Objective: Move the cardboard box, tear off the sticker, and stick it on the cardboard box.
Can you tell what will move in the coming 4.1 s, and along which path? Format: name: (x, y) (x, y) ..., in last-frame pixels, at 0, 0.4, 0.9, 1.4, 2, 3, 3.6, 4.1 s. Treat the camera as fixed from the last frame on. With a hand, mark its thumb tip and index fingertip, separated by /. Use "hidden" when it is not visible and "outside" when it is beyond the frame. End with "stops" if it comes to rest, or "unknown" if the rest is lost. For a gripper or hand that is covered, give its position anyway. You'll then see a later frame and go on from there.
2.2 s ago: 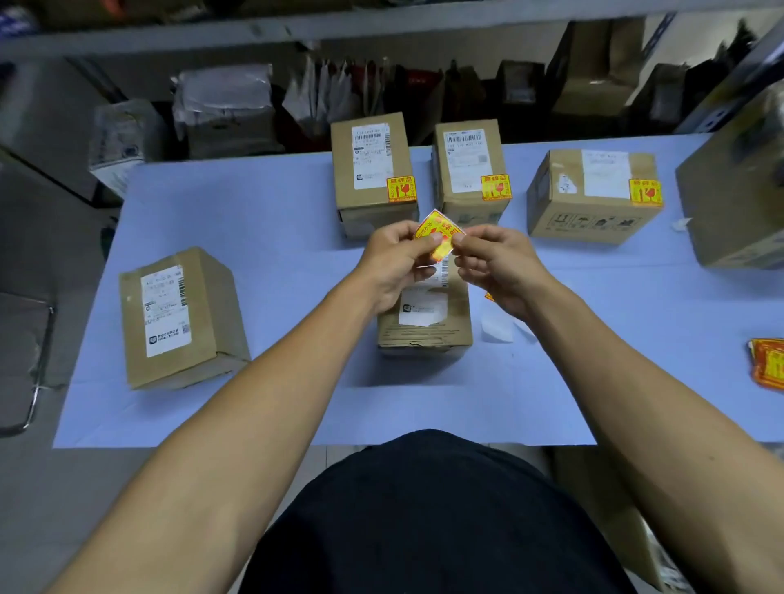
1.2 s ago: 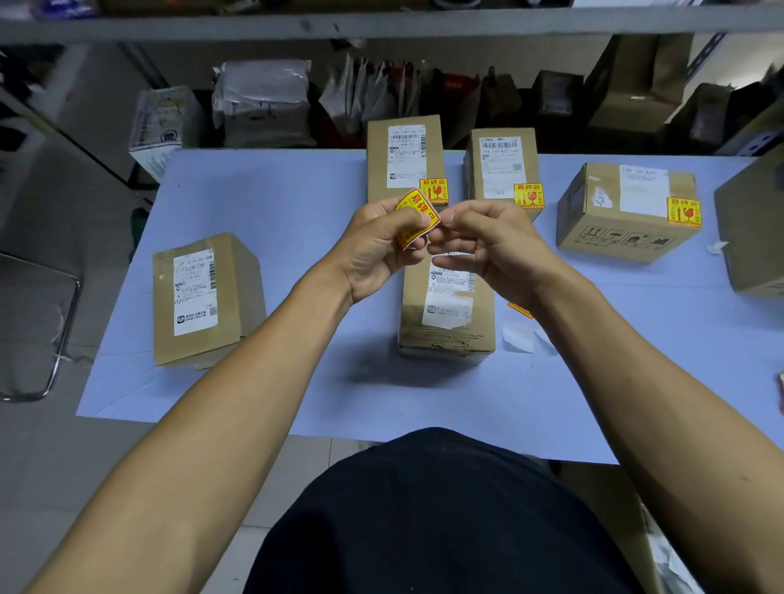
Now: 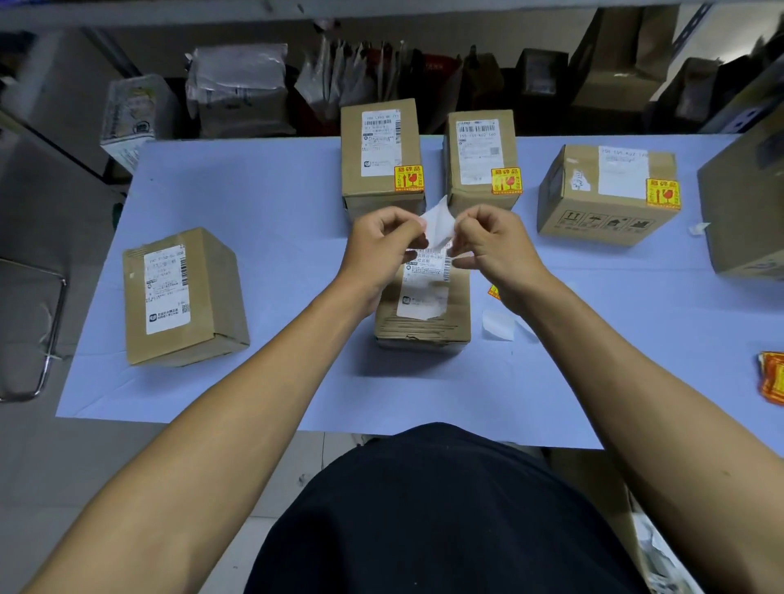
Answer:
yellow and red fragile sticker: (432, 228) (422, 244) (427, 246) (429, 250) (423, 253) (457, 316) (454, 322) (453, 322)
white sticker backing paper: (443, 225) (517, 303) (526, 326) hidden hidden hidden hidden (536, 322)
left hand: (419, 225)/(426, 232) (402, 247)/(409, 252) (405, 246)/(411, 252) (410, 247)/(416, 254) (410, 246)/(416, 252) (438, 310)/(438, 316) (434, 315)/(430, 326) (426, 310)/(414, 281)
right hand: (461, 227)/(452, 235) (526, 291)/(523, 308) (529, 329)/(538, 321) (485, 255)/(480, 245) (431, 252)/(430, 253) (469, 316)/(472, 317) (463, 318)/(481, 312) (450, 294)/(465, 299)

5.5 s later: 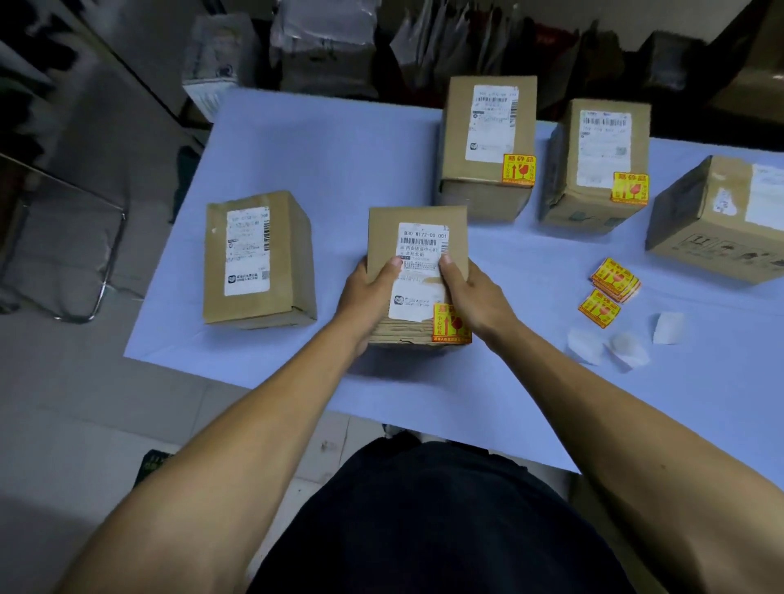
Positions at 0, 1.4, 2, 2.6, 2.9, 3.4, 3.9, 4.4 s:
cardboard box with torn shipping label: (418, 276) (377, 132) (382, 144) stops
cardboard box with white shipping label: (257, 260) (257, 260) (257, 260) (257, 260) (257, 260) (275, 273) (444, 271) (525, 295)
left hand: (398, 259)/(396, 257) (359, 107)/(351, 129) (296, 172)/(274, 131) (260, 306)/(238, 266) (242, 290)/(213, 257) (240, 276)/(245, 270) (417, 270)/(416, 260) (514, 291)/(506, 283)
right hand: (444, 252)/(442, 260) (393, 107)/(404, 140) (357, 163)/(365, 119) (265, 298)/(271, 248) (262, 292)/(279, 244) (274, 258)/(306, 250) (464, 266)/(473, 253) (562, 287)/(565, 280)

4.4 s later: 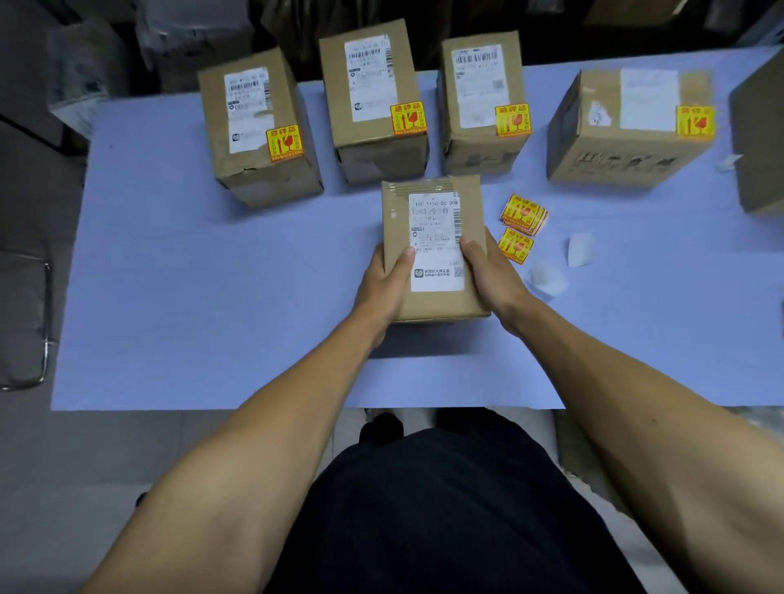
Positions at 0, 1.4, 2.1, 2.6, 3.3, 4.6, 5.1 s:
yellow and red fragile sticker: (516, 245) (524, 242) (493, 226) (466, 219) (458, 212) (449, 234) (449, 237)
left hand: (413, 247)/(409, 241) (476, 234)/(464, 193) (486, 224)/(490, 226) (460, 213)/(465, 206) (467, 206)/(476, 211) (470, 227)/(475, 227) (462, 225)/(471, 230)
right hand: (459, 232)/(471, 225) (520, 247)/(530, 249) (492, 235)/(492, 236) (488, 216)/(493, 219) (491, 198)/(490, 207) (477, 214)/(471, 224) (484, 220)/(474, 232)

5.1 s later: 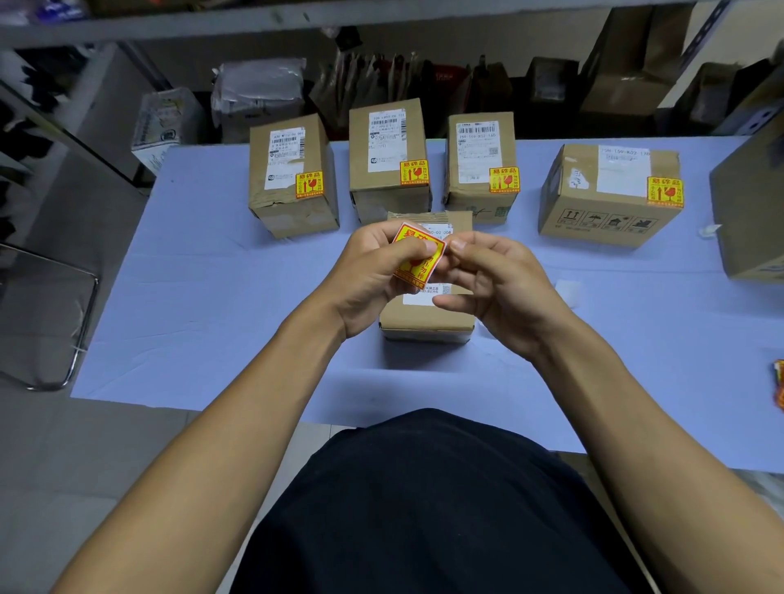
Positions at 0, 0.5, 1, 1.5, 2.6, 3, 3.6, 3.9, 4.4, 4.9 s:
yellow and red fragile sticker: (418, 255) (414, 257) (411, 262) (414, 264) (449, 262) (436, 265) (456, 291) (438, 264) (454, 286) (454, 312)
white sticker backing paper: hidden hidden hidden hidden (485, 268) (508, 330) (535, 323) stops
left hand: (431, 247)/(436, 250) (428, 249)/(433, 253) (431, 256)/(433, 258) (436, 259)/(434, 258) (429, 255)/(435, 261) (411, 262)/(420, 269) (441, 274)/(450, 276) (445, 268)/(454, 270) (436, 284)/(439, 287) (434, 304)/(437, 315)
right hand: (446, 242)/(437, 250) (438, 249)/(434, 254) (435, 255)/(431, 260) (437, 257)/(436, 264) (513, 271)/(506, 283) (524, 331)/(515, 336) (445, 283)/(448, 278) (458, 278)/(455, 277) (469, 288)/(472, 287) (474, 309)/(475, 318)

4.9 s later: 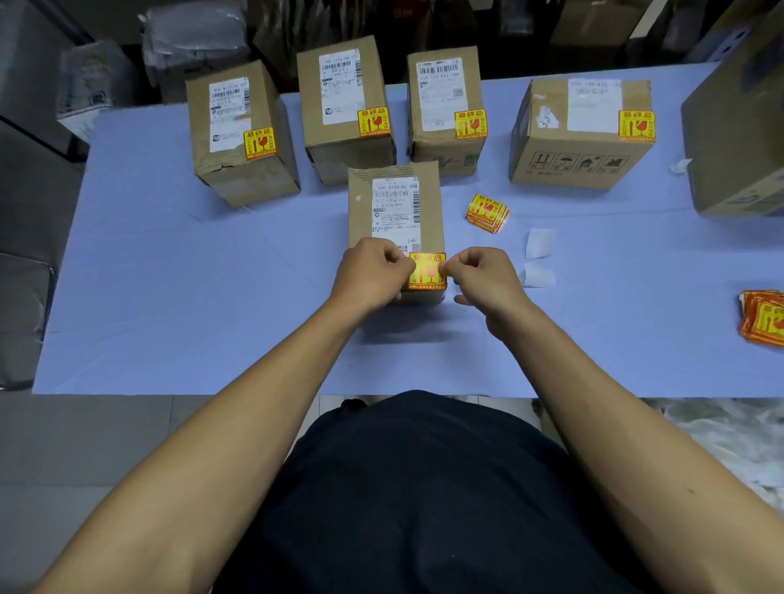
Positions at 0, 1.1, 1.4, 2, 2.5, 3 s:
cardboard box with white shipping label: (394, 230) (394, 230) (390, 220) (370, 203) (229, 216) (198, 214)
left hand: (403, 263)/(407, 274) (400, 258)/(377, 241) (396, 260)/(365, 226) (367, 216)/(364, 223) (262, 233)/(266, 237) (259, 228)/(261, 234)
right hand: (445, 265)/(447, 274) (426, 245)/(444, 244) (401, 268)/(429, 252) (410, 200)/(411, 214) (306, 215)/(322, 227) (286, 204)/(320, 219)

